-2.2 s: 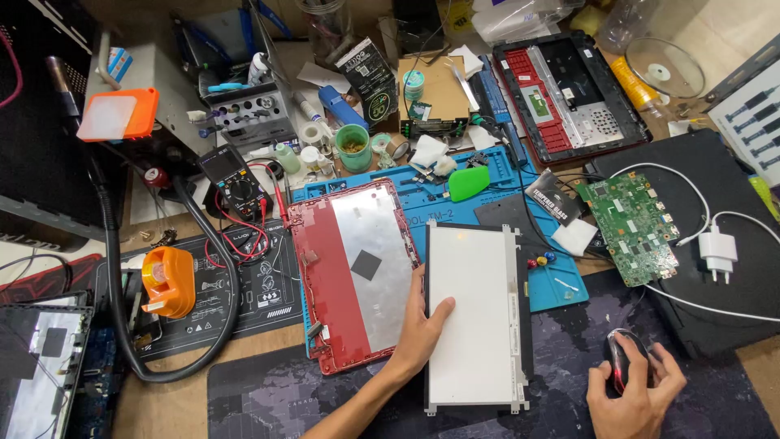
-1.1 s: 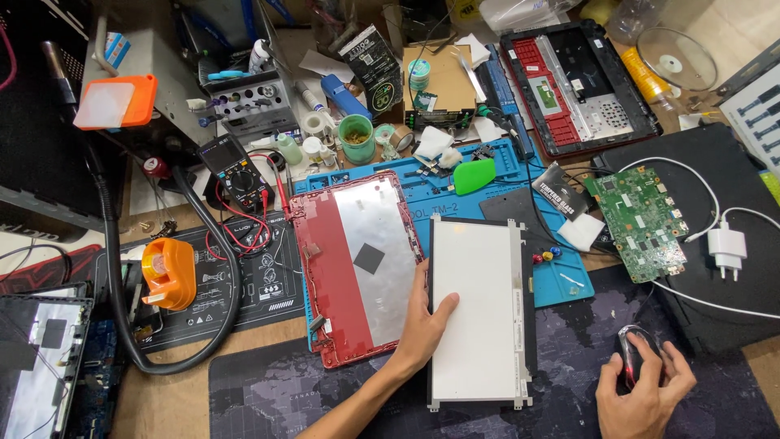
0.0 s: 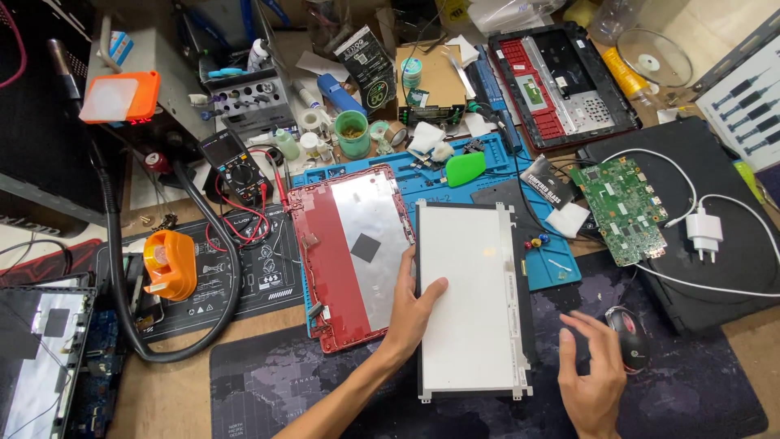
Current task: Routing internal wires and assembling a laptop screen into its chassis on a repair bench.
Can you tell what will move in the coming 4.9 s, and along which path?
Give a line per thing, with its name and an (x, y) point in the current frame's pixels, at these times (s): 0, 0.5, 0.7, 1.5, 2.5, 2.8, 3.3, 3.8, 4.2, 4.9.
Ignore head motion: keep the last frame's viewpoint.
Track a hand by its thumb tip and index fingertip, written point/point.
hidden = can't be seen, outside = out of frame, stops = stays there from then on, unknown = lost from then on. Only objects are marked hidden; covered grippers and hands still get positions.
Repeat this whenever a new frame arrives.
white-backed laptop screen panel: (470, 299) (438, 260) (433, 234) (514, 123) (553, 79) stops
red laptop lid: (353, 257) (353, 257) (353, 257) (353, 257) (353, 257) (353, 257) (353, 257) (363, 254) (363, 255) (374, 295)
left hand: (443, 278)/(429, 247) (409, 249)/(390, 223) (398, 226)/(377, 205) (485, 150)/(472, 125) (501, 160)/(505, 135) (478, 169)/(481, 153) (370, 214)/(371, 197) (303, 234)/(294, 209) (310, 237)/(296, 212) (318, 268)/(315, 250)
right hand: (567, 333)/(564, 319) (516, 319)/(512, 287) (514, 307)/(514, 283) (590, 173)/(584, 164) (600, 115)/(604, 119) (607, 101)/(602, 112) (591, 111)/(619, 118) (465, 185)/(465, 156) (401, 250)/(402, 223) (413, 289)/(412, 270)

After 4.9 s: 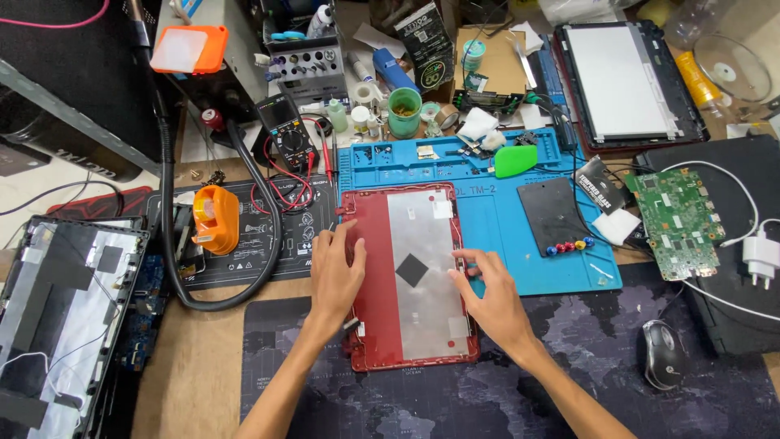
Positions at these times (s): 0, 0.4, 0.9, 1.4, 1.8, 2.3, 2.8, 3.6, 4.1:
metal tweezers: hidden hidden hidden hidden hidden hidden (330, 85) (386, 198) (387, 197)
left hand: (359, 243)/(356, 225) (340, 232)/(340, 220) (332, 190)/(340, 182) (321, 174)/(331, 167) (324, 172)/(335, 168) (326, 171)/(336, 170) (336, 175)/(346, 172) (330, 204)/(337, 197) (339, 236)/(341, 222)
right hand: (452, 275)/(452, 256) (462, 254)/(462, 240) (451, 231)/(452, 220) (373, 155)/(372, 149) (320, 80)/(312, 59) (314, 57)/(312, 57) (339, 83)/(338, 81) (383, 201)/(372, 180) (363, 206)/(359, 191)

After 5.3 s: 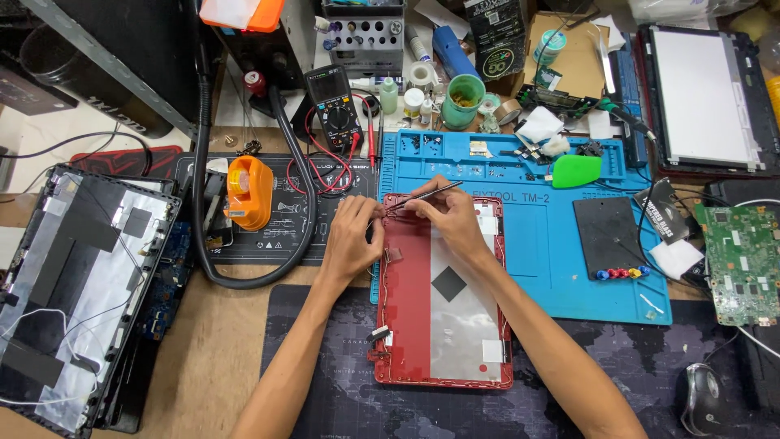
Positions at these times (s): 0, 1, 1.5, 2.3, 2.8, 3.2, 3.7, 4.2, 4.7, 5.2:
metal tweezers: (427, 195) (431, 190) (442, 185) (449, 181) (448, 179) (445, 181) (442, 180) (440, 182) (436, 187) (449, 186)
thin white antenna wire: (420, 202) (422, 204) (429, 218) (430, 216) (414, 218) (415, 217) (392, 219) (345, 219) (355, 200) (399, 241)
left hand: (376, 221)/(382, 218) (390, 216)/(390, 206) (384, 211)/(385, 201) (401, 210)/(401, 202) (399, 206)/(393, 200) (401, 208)/(390, 192) (398, 205)/(392, 192) (392, 198)/(388, 204) (396, 200)/(387, 202) (423, 213)/(420, 195)
right hand: (403, 201)/(407, 194) (419, 191)/(421, 192) (430, 185)/(432, 186) (433, 181)/(435, 182) (425, 183)/(428, 181) (428, 181)/(431, 181) (429, 180)/(432, 178) (424, 184)/(425, 181) (416, 191)/(421, 188) (434, 192)/(437, 184)

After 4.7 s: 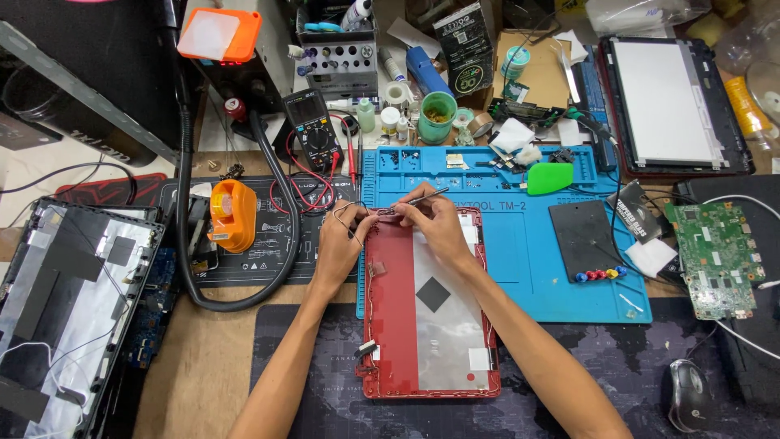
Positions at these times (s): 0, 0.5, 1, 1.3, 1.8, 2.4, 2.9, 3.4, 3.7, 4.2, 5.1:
metal tweezers: (414, 201) (426, 200) (529, 269) (576, 322) (599, 340) (599, 338) (600, 336) (599, 306) (573, 278) (503, 226) (418, 195)
thin white antenna wire: (338, 217) (382, 255) (414, 238) hidden hidden hidden hidden hidden hidden hidden hidden
left hand: (377, 215)/(369, 218) (403, 226)/(398, 209) (490, 268)/(504, 264) (519, 304)/(549, 307) (541, 318)/(575, 321) (541, 314)/(567, 322) (543, 313)/(567, 321) (566, 304)/(571, 300) (545, 281)/(554, 274) (452, 226)/(461, 222) (354, 225)/(361, 221)
right hand: (395, 206)/(400, 203) (412, 206)/(415, 199) (515, 286)/(520, 269) (641, 362)/(659, 356) (673, 390)/(692, 373) (672, 385)/(694, 372) (664, 385)/(704, 374) (587, 326)/(587, 315) (556, 287)/(553, 269) (492, 232)/(492, 223) (406, 201)/(406, 193)

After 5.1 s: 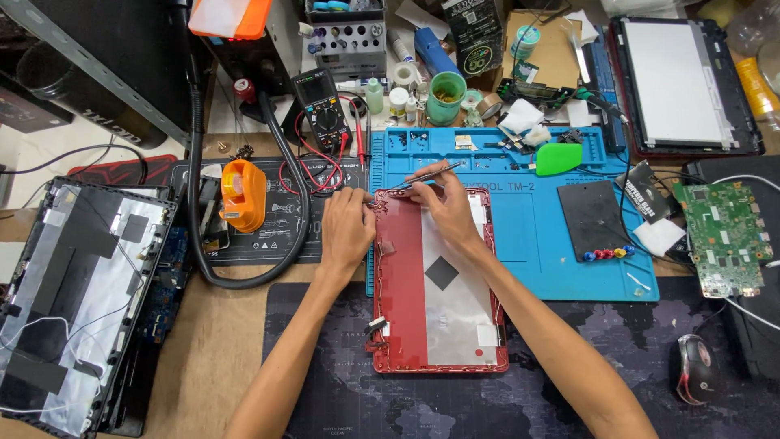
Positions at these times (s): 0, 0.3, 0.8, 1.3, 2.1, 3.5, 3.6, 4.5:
metal tweezers: (428, 177) (426, 179) (426, 181) (424, 180) (430, 175) (476, 202) (490, 213) (547, 241)
thin white antenna wire: hidden (365, 255) (360, 220) (347, 228) (364, 224) hidden hidden (395, 268)
left hand: (363, 208)/(370, 204) (370, 203)/(377, 202) (356, 169)/(377, 175) (377, 188)/(389, 186) (380, 192)/(389, 189) (444, 215)/(453, 204) (458, 220)/(464, 215) (494, 230)/(506, 214)
right hand: (416, 182)/(415, 175) (416, 183)/(415, 177) (416, 183)/(415, 178) (416, 184)/(417, 177) (423, 178)/(424, 171) (451, 205)/(459, 205) (465, 216)/(472, 213) (538, 238)/(538, 237)

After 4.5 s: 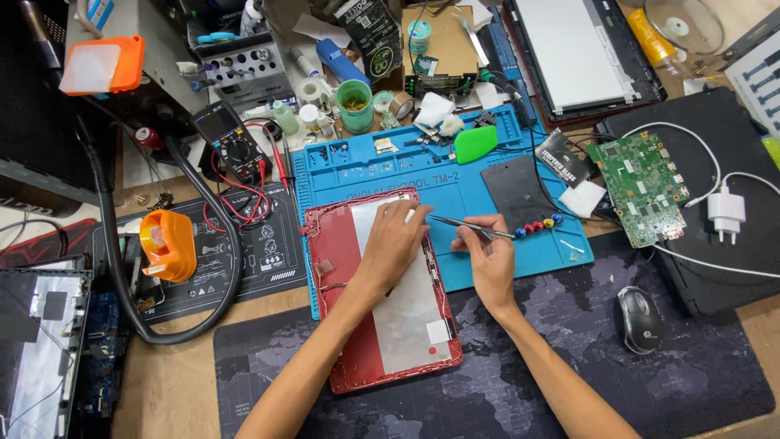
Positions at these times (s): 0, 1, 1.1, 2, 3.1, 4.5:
metal tweezers: (473, 227) (377, 185) (375, 179) (379, 181) (380, 184) (463, 255)
thin white antenna wire: (335, 285) (334, 285) (333, 285) (332, 290) (340, 302) (321, 264)
left hand: (425, 226)/(432, 208) (327, 211)/(327, 207) (324, 210)/(325, 210) (329, 211)/(327, 208) (341, 214)/(335, 202) (426, 238)/(440, 238)
right hand: (464, 226)/(464, 225) (370, 186)/(376, 181) (365, 183)/(372, 178) (369, 183)/(374, 181) (366, 188)/(371, 183) (482, 276)/(485, 250)

